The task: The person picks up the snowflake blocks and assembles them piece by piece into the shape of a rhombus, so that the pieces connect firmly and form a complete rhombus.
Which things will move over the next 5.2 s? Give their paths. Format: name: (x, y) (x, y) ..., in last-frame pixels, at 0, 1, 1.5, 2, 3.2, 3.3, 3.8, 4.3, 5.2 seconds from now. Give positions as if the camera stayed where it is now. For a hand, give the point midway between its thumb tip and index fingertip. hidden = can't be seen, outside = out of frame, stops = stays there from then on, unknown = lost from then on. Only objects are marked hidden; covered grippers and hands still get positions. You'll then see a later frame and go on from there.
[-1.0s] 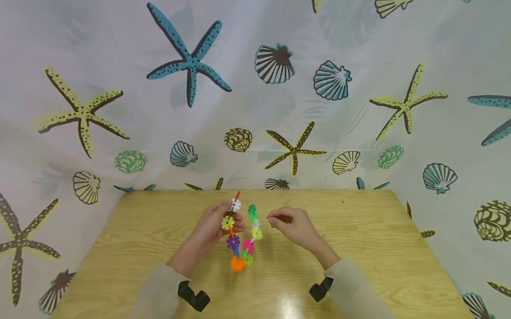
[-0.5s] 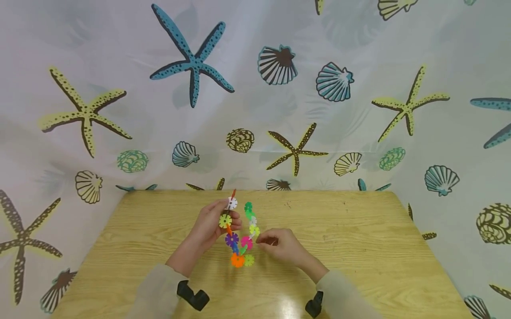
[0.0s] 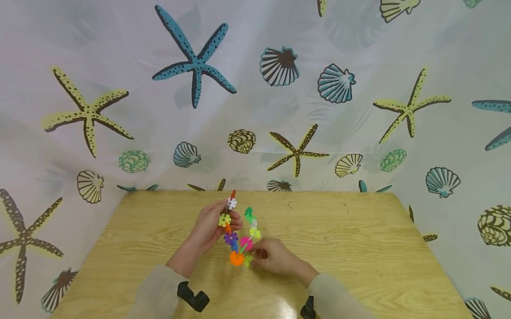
multicolored snowflake block assembly: (240, 234) (245, 240) (252, 244) (255, 246) (257, 247) (257, 247) (259, 248) stops
yellow snowflake block: (248, 261) (266, 246) (275, 217) (273, 209) (265, 201) (265, 200) (265, 202) stops
left hand: (221, 200) (228, 204) (235, 209) (238, 210) (240, 210) (241, 210) (244, 211) (246, 214) (248, 212)
right hand: (238, 248) (253, 233) (261, 208) (259, 199) (252, 191) stops

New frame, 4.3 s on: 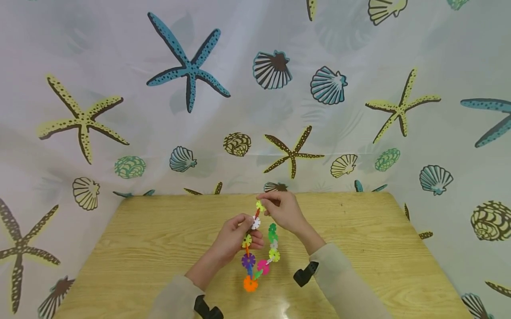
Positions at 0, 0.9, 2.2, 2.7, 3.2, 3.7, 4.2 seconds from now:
left hand: (243, 216) (245, 214) (241, 211) (241, 212) (242, 205) (242, 201) (245, 201)

